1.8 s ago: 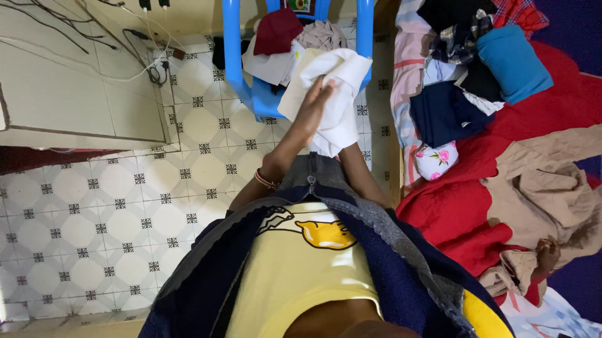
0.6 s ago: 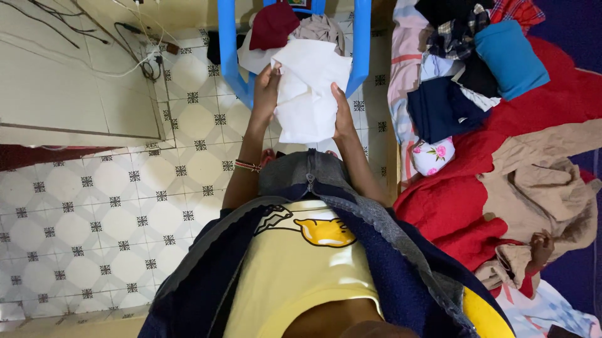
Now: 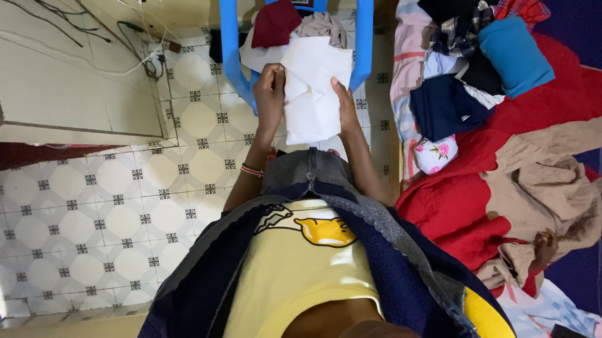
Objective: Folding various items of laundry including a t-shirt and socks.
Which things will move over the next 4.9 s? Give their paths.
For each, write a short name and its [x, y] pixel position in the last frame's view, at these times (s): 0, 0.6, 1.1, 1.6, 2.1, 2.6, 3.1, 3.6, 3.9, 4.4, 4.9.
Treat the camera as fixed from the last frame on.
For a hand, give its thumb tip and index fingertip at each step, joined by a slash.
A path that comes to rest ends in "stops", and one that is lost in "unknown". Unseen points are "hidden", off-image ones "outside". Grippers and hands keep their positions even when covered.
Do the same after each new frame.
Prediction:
white garment: [313, 89] [321, 78] [322, 77] [318, 77] [322, 50] [313, 56] [315, 60] [314, 70] [316, 68] [306, 67] [295, 86]
left hand: [282, 70]/[283, 72] [288, 82]/[293, 56] [322, 91]/[302, 66] [317, 90]/[295, 65] [315, 96]/[294, 65] [290, 86]/[271, 62] [262, 77]/[276, 62] [290, 86]/[288, 76] [300, 94]/[282, 67] [274, 86]/[278, 82] [275, 94]/[283, 90]
right hand: [337, 81]/[334, 75] [345, 76]/[339, 69] [351, 78]/[345, 69] [342, 78]/[328, 72] [342, 81]/[338, 67] [337, 77]/[348, 69] [348, 88]/[348, 78] [341, 85]/[340, 78] [345, 82]/[342, 78] [344, 82]/[340, 72] [303, 117]/[301, 49]

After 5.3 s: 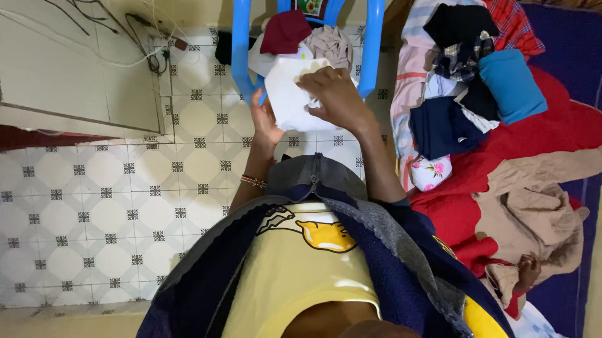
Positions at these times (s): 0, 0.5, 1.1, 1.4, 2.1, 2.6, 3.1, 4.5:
white garment: [292, 94] [284, 87] [296, 91] [298, 93] [293, 77] [310, 85] [316, 88] [304, 82]
left hand: [264, 89]/[285, 85] [300, 114]/[298, 100] [283, 130]/[286, 111] [269, 147]/[277, 125] [252, 142]/[274, 121] [279, 68]/[313, 58] [273, 64]/[314, 61] [271, 79]/[290, 69]
right hand: [308, 114]/[299, 84] [298, 116]/[299, 103] [303, 152]/[293, 126] [296, 147]/[287, 121] [297, 127]/[293, 88] [320, 120]/[296, 100] [332, 89]/[324, 86] [329, 120]/[336, 84]

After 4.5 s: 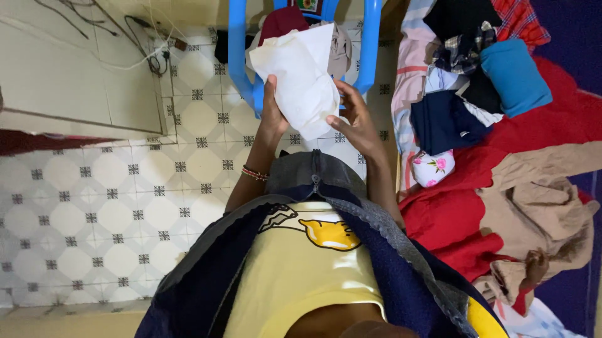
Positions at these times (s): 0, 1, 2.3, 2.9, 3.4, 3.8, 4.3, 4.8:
white garment: [301, 80] [315, 86] [321, 67] [335, 71] [337, 74] [342, 80] [333, 88] [339, 93]
left hand: [269, 77]/[288, 66] [252, 82]/[302, 68] [315, 108]/[300, 78] [326, 118]/[318, 91] [331, 119]/[308, 75] [343, 121]/[285, 55] [326, 121]/[296, 66] [323, 118]/[304, 81]
right hand: [326, 119]/[334, 82] [354, 100]/[353, 91] [380, 85]/[351, 78] [354, 87]/[364, 74] [353, 90]/[363, 78] [348, 100]/[361, 87] [354, 125]/[355, 94] [351, 120]/[358, 82]

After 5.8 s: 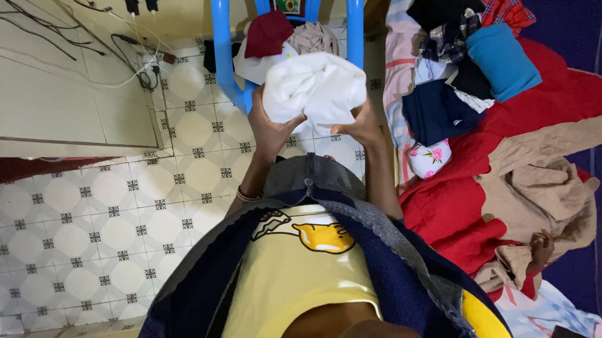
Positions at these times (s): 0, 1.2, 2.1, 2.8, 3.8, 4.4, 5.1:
white garment: [314, 90] [314, 88] [273, 98] [238, 115] [263, 134] [288, 124] [340, 114]
left hand: [310, 116]/[274, 83] [313, 109]/[287, 80] [261, 119]/[249, 87] [236, 134]/[210, 98] [243, 129]/[239, 107] [275, 100]/[274, 91] [323, 104]/[322, 89]
right hand: [330, 133]/[344, 80] [331, 94]/[332, 87] [290, 130]/[293, 99] [262, 138]/[258, 113] [278, 153]/[276, 123] [298, 146]/[305, 117] [346, 137]/[354, 121]

